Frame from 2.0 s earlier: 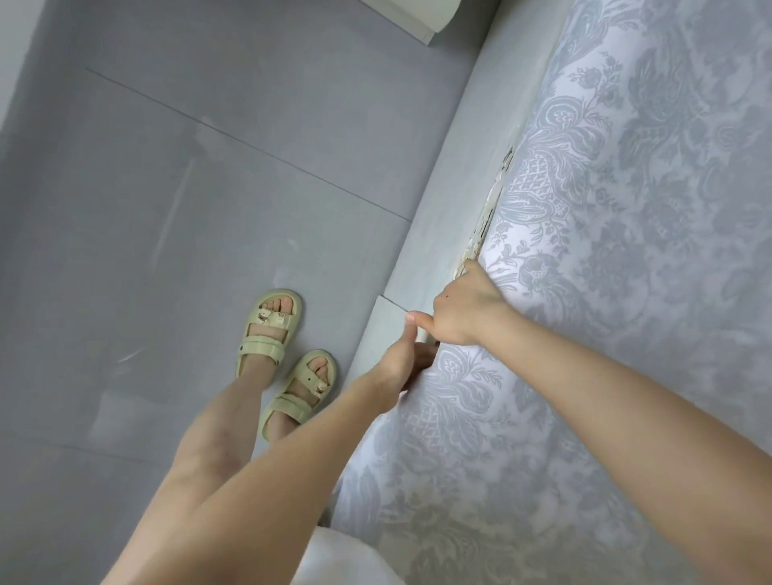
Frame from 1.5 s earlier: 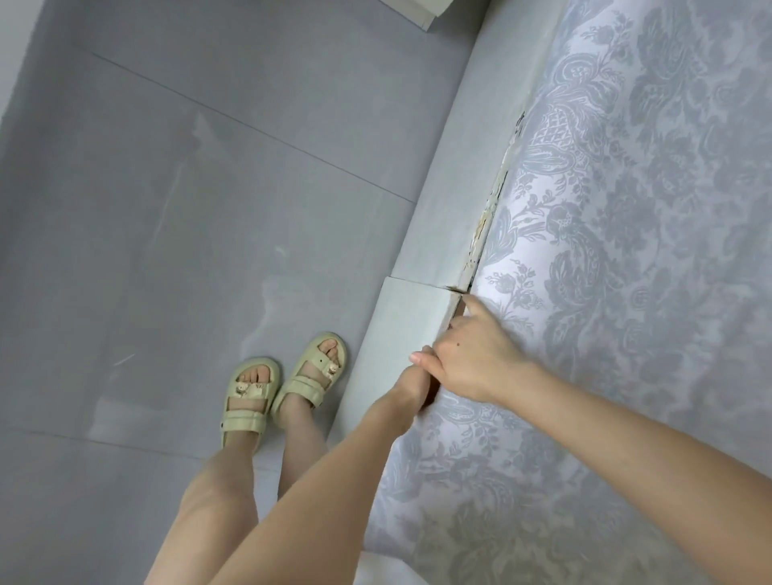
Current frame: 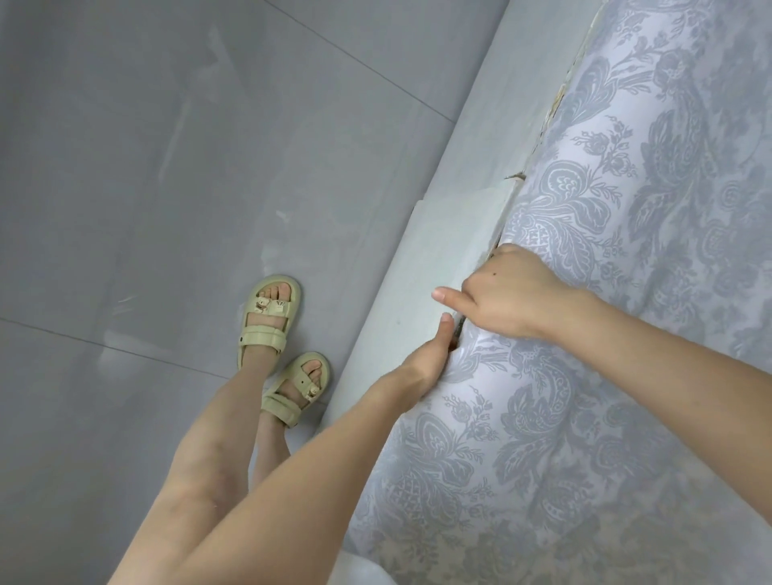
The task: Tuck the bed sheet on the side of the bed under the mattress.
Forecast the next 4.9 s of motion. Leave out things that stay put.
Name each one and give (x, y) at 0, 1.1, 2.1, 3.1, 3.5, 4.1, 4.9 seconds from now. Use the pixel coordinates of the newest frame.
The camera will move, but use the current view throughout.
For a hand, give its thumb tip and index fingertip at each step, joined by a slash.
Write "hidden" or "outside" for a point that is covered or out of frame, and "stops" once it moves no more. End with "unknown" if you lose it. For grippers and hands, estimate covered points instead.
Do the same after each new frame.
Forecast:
grey floral bed sheet: (615, 277) (611, 321) (572, 407) (540, 472) (528, 505) (504, 510) outside
left hand: (448, 308)/(476, 336) (431, 365)/(462, 380) (382, 423)/(418, 448) (350, 496)/(388, 524) (327, 563)/(347, 567) (316, 576)/(353, 575) outside/(372, 583)
right hand: (432, 289)/(489, 310) (418, 345)/(455, 357) (362, 439)/(410, 419) (342, 472)/(390, 443) (315, 563)/(360, 527) (305, 541)/(356, 521) (310, 578)/(372, 572)

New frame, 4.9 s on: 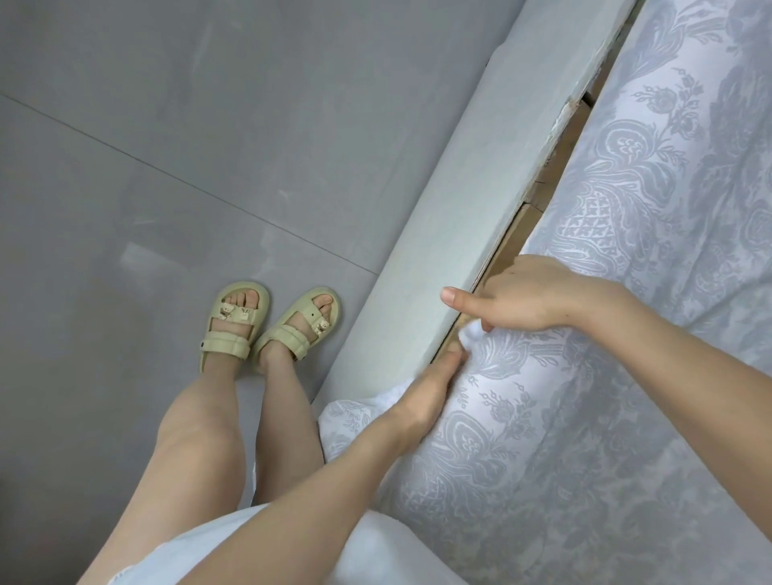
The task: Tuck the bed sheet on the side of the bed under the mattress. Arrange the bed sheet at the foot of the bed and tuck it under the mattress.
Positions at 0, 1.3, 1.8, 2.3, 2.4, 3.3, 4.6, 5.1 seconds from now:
grey floral bed sheet: (615, 386) (594, 366) (551, 407) (548, 455) (548, 465) outside outside outside
left hand: (466, 340)/(487, 338) (368, 415)/(388, 430) (347, 418)/(367, 427) (364, 465)/(392, 487) (353, 457)/(370, 500) outside outside outside
right hand: (438, 295)/(488, 326) (372, 353)/(404, 377) (355, 416)/(394, 410) (344, 431)/(378, 415) (335, 420)/(373, 411) outside outside outside

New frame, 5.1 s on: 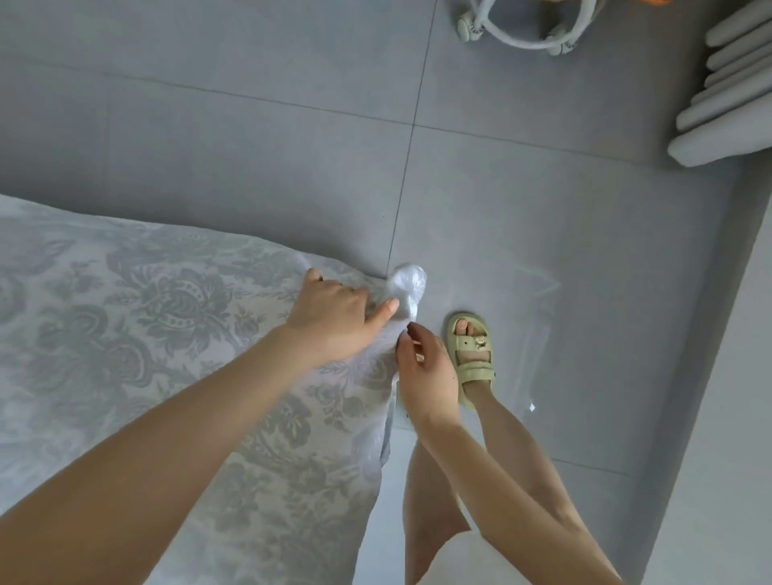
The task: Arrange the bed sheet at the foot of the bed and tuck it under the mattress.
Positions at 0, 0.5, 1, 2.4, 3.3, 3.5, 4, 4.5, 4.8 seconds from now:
grey floral bed sheet: (181, 350) (133, 451) (138, 477) (213, 425) (230, 457) (196, 467) (148, 395) (123, 371) (139, 377)
left hand: (395, 297)/(353, 318) (335, 340)/(334, 348) (258, 384)/(262, 399) (377, 278)/(361, 310) (403, 320)/(388, 312) (316, 259)/(316, 255) (249, 253)/(250, 264) (249, 242)/(235, 274) (268, 250)/(255, 281)
right hand: (408, 331)/(397, 331) (343, 321)/(283, 351) (334, 340)/(323, 314) (375, 421)/(330, 425) (396, 434)/(349, 468) (424, 376)/(390, 396) (269, 277)/(269, 287) (266, 285)/(274, 304) (237, 244)/(250, 285)

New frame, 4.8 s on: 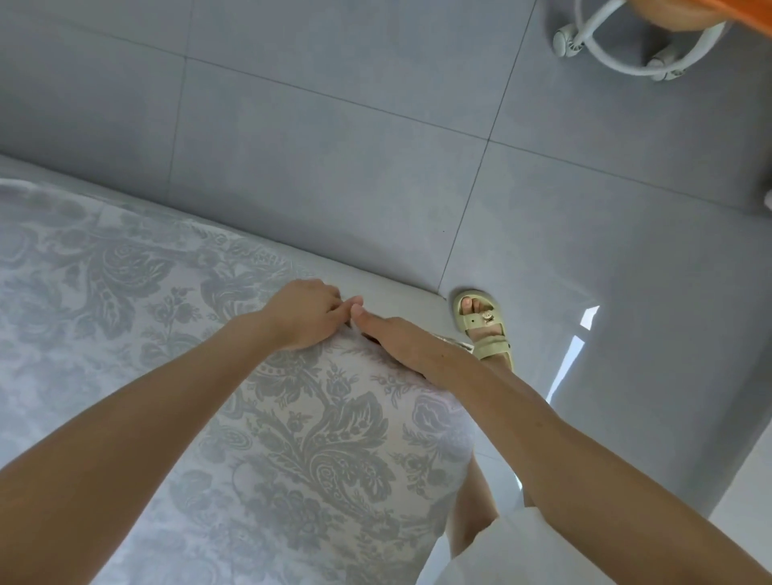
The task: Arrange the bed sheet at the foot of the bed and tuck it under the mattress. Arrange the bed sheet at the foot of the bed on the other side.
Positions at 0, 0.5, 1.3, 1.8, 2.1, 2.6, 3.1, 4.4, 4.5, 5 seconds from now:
grey floral bed sheet: (241, 410) (265, 395) (267, 416) (347, 523) (360, 521) outside outside (48, 424) stops
left hand: (363, 295)/(340, 316) (379, 272)/(341, 297) (479, 431)/(469, 400) (486, 373)/(452, 380) (471, 348)/(446, 354) (493, 453)/(476, 438) (460, 496)/(442, 459) unknown
right hand: (347, 300)/(342, 326) (405, 322)/(396, 367) (477, 428)/(456, 431) (476, 381)/(444, 381) (485, 344)/(431, 358) (455, 515)/(419, 497) (440, 545)/(404, 515) unknown

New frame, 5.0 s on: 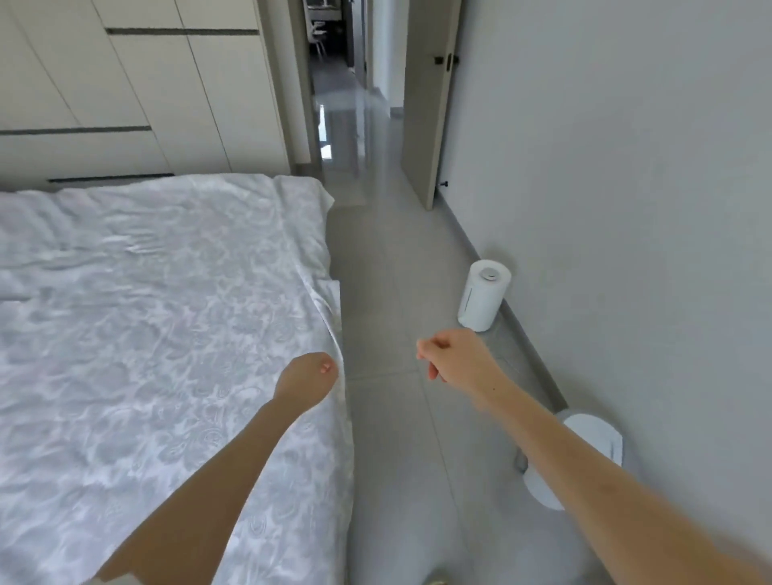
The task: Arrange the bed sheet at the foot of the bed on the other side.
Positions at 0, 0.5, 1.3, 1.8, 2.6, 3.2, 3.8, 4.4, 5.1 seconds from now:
grey floral bed sheet: (169, 350) (169, 350) (169, 350) (267, 225) (267, 197) (258, 186) (281, 189) (282, 196) (277, 175)
left hand: (328, 366)/(331, 378) (356, 247)/(360, 250) (319, 219)/(318, 223) (289, 253)/(281, 249) (298, 205)/(296, 207) (284, 173)/(281, 173) (293, 170)/(292, 175) (303, 187)/(300, 191) (293, 154)/(292, 161)
right hand: (422, 342)/(422, 364) (432, 216)/(435, 223) (342, 209)/(345, 219) (328, 236)/(335, 235) (332, 189)/(334, 194) (318, 187)/(323, 186) (315, 172)/(320, 176) (318, 182)/(323, 175) (329, 177)/(327, 169)

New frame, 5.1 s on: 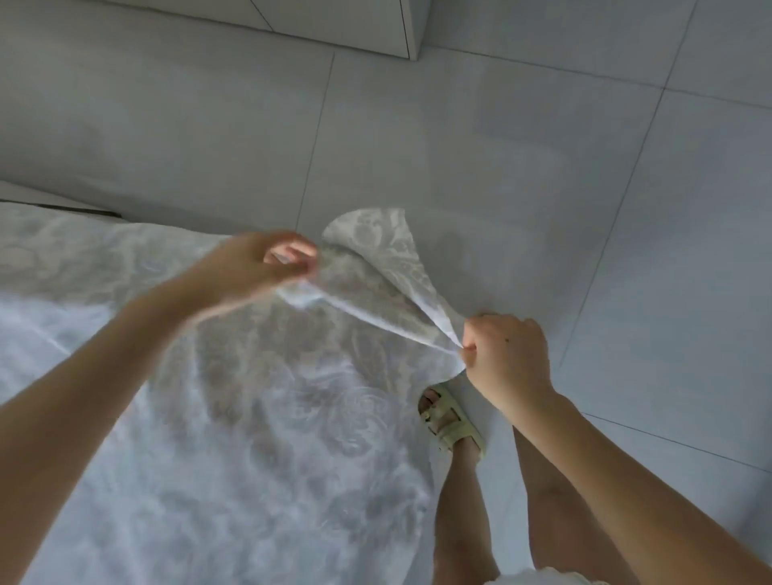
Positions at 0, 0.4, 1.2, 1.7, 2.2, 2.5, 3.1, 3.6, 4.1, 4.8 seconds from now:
grey floral bed sheet: (229, 398) (278, 380) (235, 352) (225, 391) (219, 388) (212, 381) (169, 368) (185, 382) (134, 424) (268, 423)
left hand: (323, 271)/(324, 266) (320, 294)/(323, 268) (258, 214)/(251, 176) (276, 296)/(248, 313) (239, 189)/(252, 177) (218, 244)/(202, 231) (190, 278)/(177, 256) (209, 275)/(215, 266) (274, 336)/(291, 325) (405, 342)/(373, 355)
right hand: (478, 369)/(480, 366) (555, 287)/(556, 298) (488, 275)/(504, 253) (363, 357)/(397, 357) (413, 344)/(417, 340) (368, 278)/(377, 273) (295, 297)/(308, 305) (291, 286)/(312, 263) (428, 378)/(434, 359) (398, 391)/(386, 387)

